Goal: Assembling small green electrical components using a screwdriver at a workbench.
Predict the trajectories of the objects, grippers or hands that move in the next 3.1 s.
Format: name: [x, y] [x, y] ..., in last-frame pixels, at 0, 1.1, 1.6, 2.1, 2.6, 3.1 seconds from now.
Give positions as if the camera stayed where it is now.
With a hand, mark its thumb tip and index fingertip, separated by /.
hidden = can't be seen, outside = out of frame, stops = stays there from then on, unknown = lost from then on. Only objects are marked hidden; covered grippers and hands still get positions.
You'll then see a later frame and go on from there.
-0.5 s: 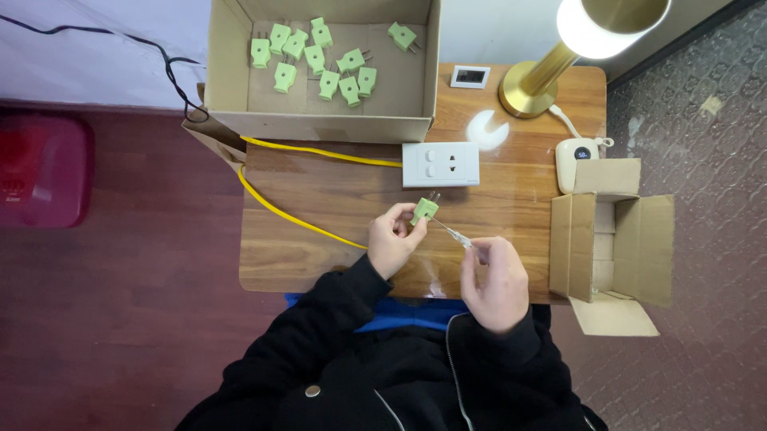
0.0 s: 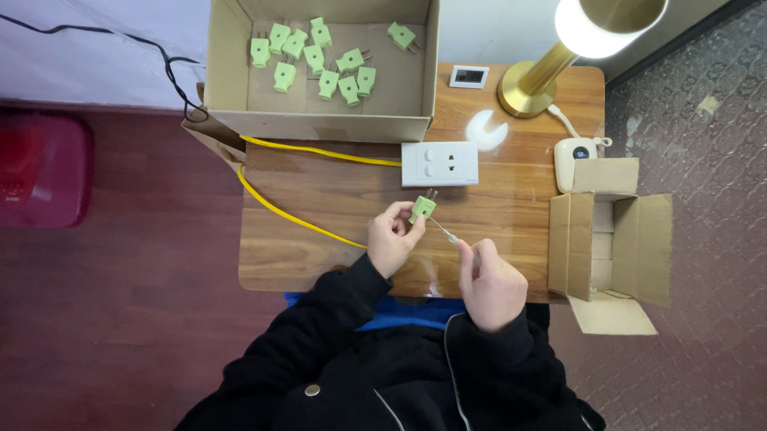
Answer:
small green electrical plug: [423, 210] [422, 207] [423, 207] [421, 205] [423, 206] [439, 213]
clear-handled screwdriver: [454, 239] [455, 237] [457, 237] [493, 224] [507, 207] [508, 211]
left hand: [422, 220]/[418, 209] [420, 219]/[417, 207] [421, 219]/[417, 207] [420, 217]/[415, 206] [422, 217]/[416, 205] [432, 226]/[434, 208]
right hand: [460, 245]/[475, 264] [464, 242]/[469, 249] [464, 243]/[470, 251] [506, 234]/[511, 233] [512, 226]/[520, 219] [434, 232]/[423, 224]

